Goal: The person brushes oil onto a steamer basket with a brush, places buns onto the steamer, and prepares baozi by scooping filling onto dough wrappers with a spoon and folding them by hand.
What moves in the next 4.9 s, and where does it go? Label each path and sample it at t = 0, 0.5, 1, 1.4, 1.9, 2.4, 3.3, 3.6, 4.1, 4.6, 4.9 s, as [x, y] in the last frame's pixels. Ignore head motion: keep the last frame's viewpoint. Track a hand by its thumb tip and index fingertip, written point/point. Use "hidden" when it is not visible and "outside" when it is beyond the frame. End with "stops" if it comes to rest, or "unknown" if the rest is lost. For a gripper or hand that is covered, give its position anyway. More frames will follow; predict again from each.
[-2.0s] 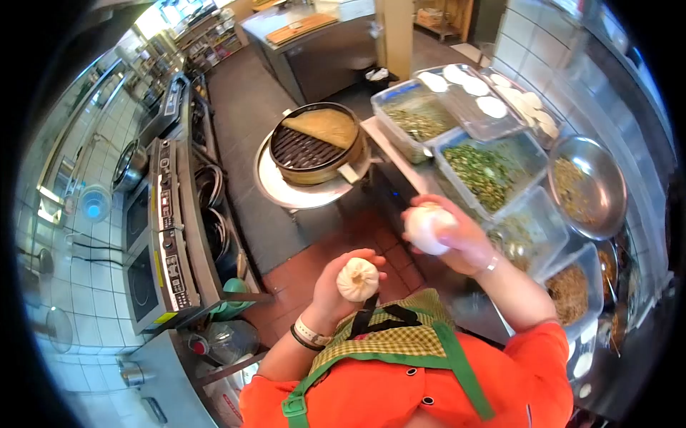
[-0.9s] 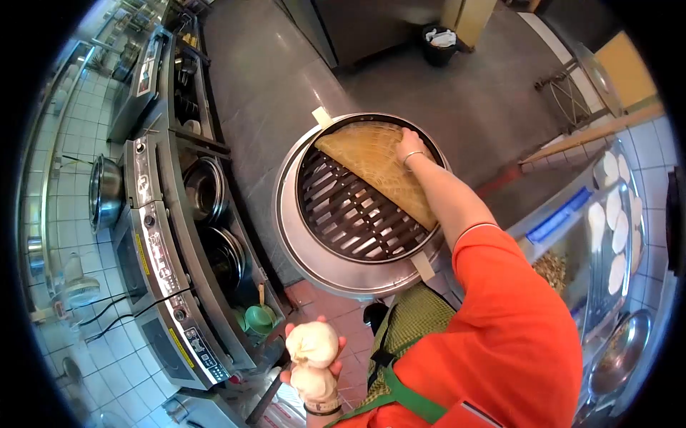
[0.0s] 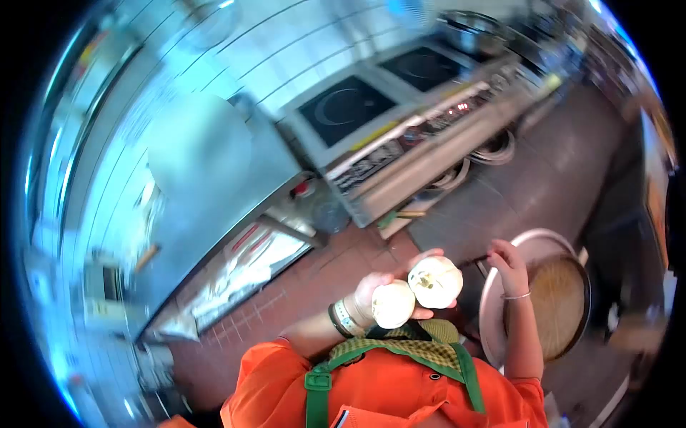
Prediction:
pleated white bun: [392, 304] [220, 293] [188, 224] [185, 203] [185, 210] [207, 197] [510, 254] [540, 247] [547, 254] [545, 260] [520, 256]
pleated white bun: [435, 281] [220, 265] [189, 209] [189, 190] [188, 194] [210, 176] [524, 246] [547, 239] [552, 245] [551, 251] [530, 245]
orange-handled oil brush: hidden [200, 121] [216, 112] [220, 99] [223, 101] [199, 113] [589, 286] [563, 310] [587, 263] [581, 292] [574, 316]
left hand: [389, 275]/[439, 253] [202, 284]/[219, 260] [174, 225]/[184, 217] [173, 202]/[187, 197] [172, 207]/[185, 198] [194, 187]/[211, 173] [516, 226]/[521, 225] [545, 217]/[543, 218] [553, 227]/[549, 223] [553, 233]/[550, 229] [527, 226]/[528, 222]
right hand: [492, 256]/[491, 244] [250, 167]/[248, 153] [229, 118]/[227, 112] [232, 93]/[235, 95] [248, 92]/[246, 101] [254, 100]/[239, 112] [580, 308]/[579, 306] [560, 317]/[557, 319] [561, 274]/[562, 268] [560, 305]/[560, 300] [548, 327]/[549, 327]

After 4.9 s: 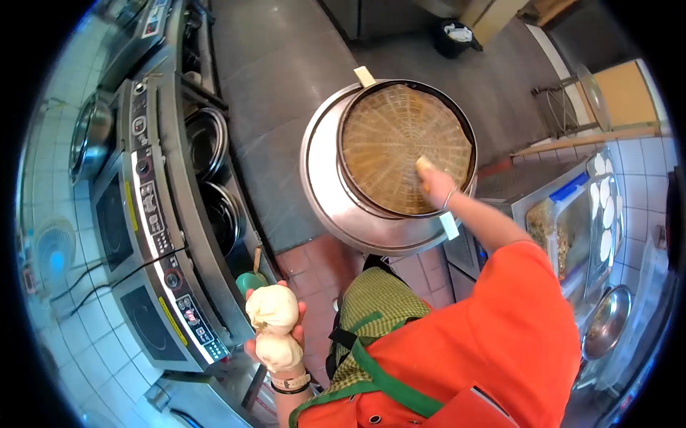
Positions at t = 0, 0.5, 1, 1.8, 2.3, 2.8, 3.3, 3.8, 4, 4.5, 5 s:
pleated white bun: [278, 351] outside outside [219, 424] [295, 334] [316, 271] [366, 197] [357, 142] stops
pleated white bun: [272, 309] [231, 393] outside [213, 392] [377, 203] [373, 172] stops
orange-handled oil brush: [424, 166] [198, 358] [155, 414] hidden hidden hidden hidden hidden hidden hidden hidden
left hand: [242, 342]/[245, 292] outside/[208, 410] outside outside/[196, 405] [281, 321]/[315, 296] [302, 244]/[327, 245] [321, 198]/[349, 199] [297, 233]/[317, 227] [310, 237]/[332, 232] [438, 329]/[443, 334] [502, 396]/[501, 396]
right hand: [422, 182]/[424, 179] [202, 352]/[202, 349] [150, 410]/[151, 408] [217, 427]/[184, 411] [366, 224]/[374, 198] [374, 184]/[387, 157] [363, 214]/[361, 182] [357, 155]/[356, 132] [392, 172]/[398, 149] [479, 369]/[488, 361] outside

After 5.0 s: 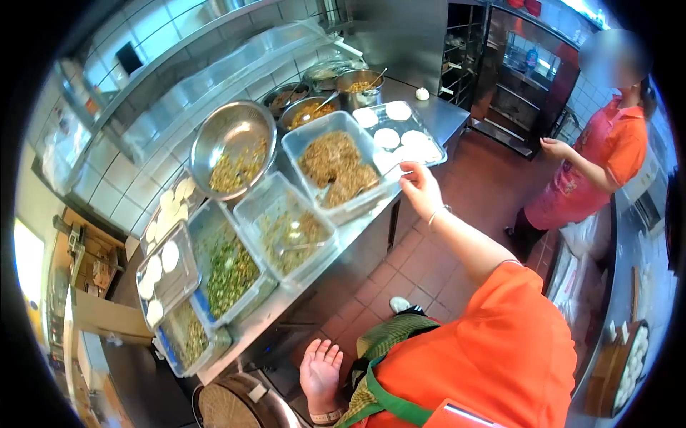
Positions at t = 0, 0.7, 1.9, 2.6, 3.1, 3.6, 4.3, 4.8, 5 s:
pleated white bun: [422, 94] [422, 94] [387, 95] [246, 424] stops
left hand: [307, 355]/[317, 341] [372, 244]/[375, 244] [401, 299]/[399, 295] outside outside outside [218, 353]/[218, 345] [148, 334]/[148, 332] [149, 327]/[150, 323]
right hand: [401, 181]/[402, 166] [429, 110]/[441, 106] [398, 90]/[371, 87] outside/[243, 425] outside/[241, 426] [245, 408]/[228, 405] [236, 257]/[223, 249] [157, 302]/[154, 294] [149, 306]/[150, 298]

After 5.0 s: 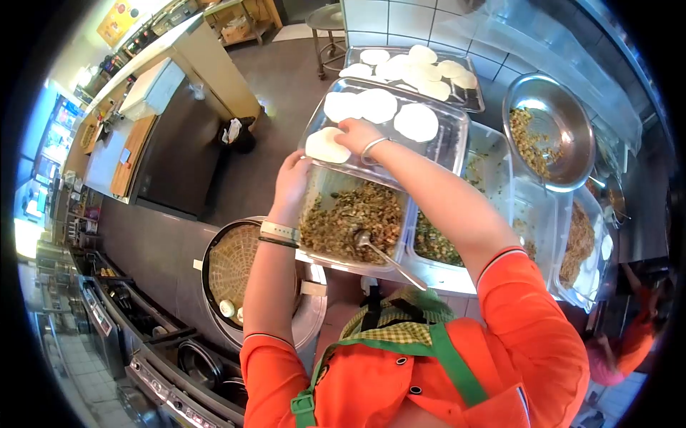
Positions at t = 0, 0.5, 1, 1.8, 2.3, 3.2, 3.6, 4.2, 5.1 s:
round white dough wrapper: [327, 146] [331, 148] [293, 213] [295, 244] [310, 226] [329, 208] [334, 218] [289, 228] [339, 204]
metal spoon: [384, 256] [384, 256] [384, 256] [369, 244] [377, 216] [352, 212] [354, 233] [372, 243] [346, 219]
left hand: [310, 159]/[308, 151] [305, 156]/[306, 150] [271, 198]/[292, 178] [276, 236]/[291, 221] [293, 212]/[308, 202] [312, 195]/[323, 186] [311, 202]/[324, 197] [261, 222]/[276, 208] [309, 194]/[325, 182]
right hand: [335, 136]/[340, 127] [328, 141]/[334, 131] [349, 227]/[349, 216] [392, 257]/[394, 254] [407, 233]/[393, 238] [384, 237]/[375, 230] [376, 244]/[367, 246] [396, 246]/[397, 249] [388, 255]/[365, 229]

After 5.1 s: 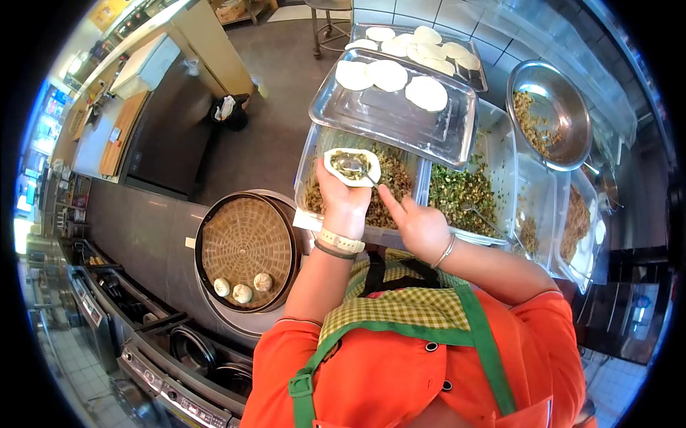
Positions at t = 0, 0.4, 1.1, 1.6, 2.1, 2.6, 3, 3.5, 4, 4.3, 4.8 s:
round white dough wrapper: [352, 167] [343, 165] [312, 169] [336, 161] [340, 166] [353, 172] [362, 178] [369, 186] [378, 193] [381, 195] [378, 180]
metal spoon: [367, 177] [381, 174] [390, 193] [401, 209] [410, 224] stops
left hand: [323, 154]/[341, 142] [312, 155]/[334, 138] [284, 163]/[302, 149] [300, 154]/[322, 134] [306, 158]/[328, 142] [319, 161]/[341, 147] [335, 161]/[359, 149] [348, 163]/[373, 160] [368, 166]/[387, 166] [374, 166]/[392, 172] [350, 160]/[374, 150]
right hand: [407, 216]/[384, 188] [408, 207]/[394, 181] [423, 211]/[415, 199] [356, 181]/[357, 182] [369, 171]/[370, 172] [381, 171]/[386, 165] [390, 170]/[394, 162] [391, 175]/[396, 166] [397, 181]/[400, 177] [398, 177]/[401, 166] [394, 190]/[399, 182]

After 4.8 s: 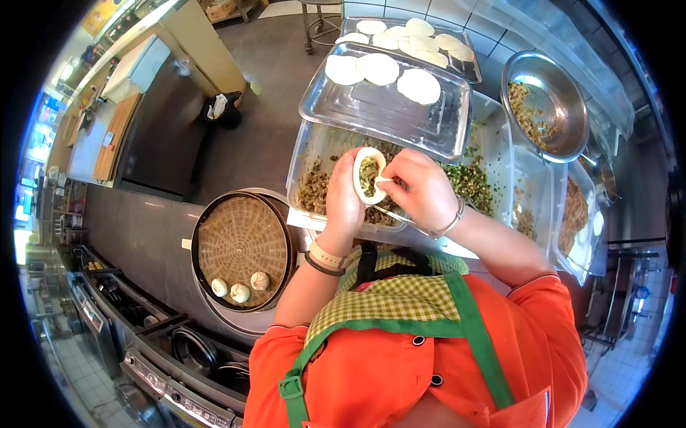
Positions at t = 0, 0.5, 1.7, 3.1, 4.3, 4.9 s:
round white dough wrapper: [370, 177] [374, 184] [372, 190] [377, 195] [258, 318] [265, 254]
left hand: [340, 157]/[364, 147] [355, 157]/[376, 157] [352, 162]/[372, 165] [340, 183]/[362, 162] [238, 322]/[252, 302] [236, 346]/[248, 338]
right hand: [386, 187]/[391, 179] [390, 176]/[393, 166] [384, 187]/[392, 170] [402, 187]/[403, 181] [262, 336]/[246, 316] [267, 265]/[260, 245]

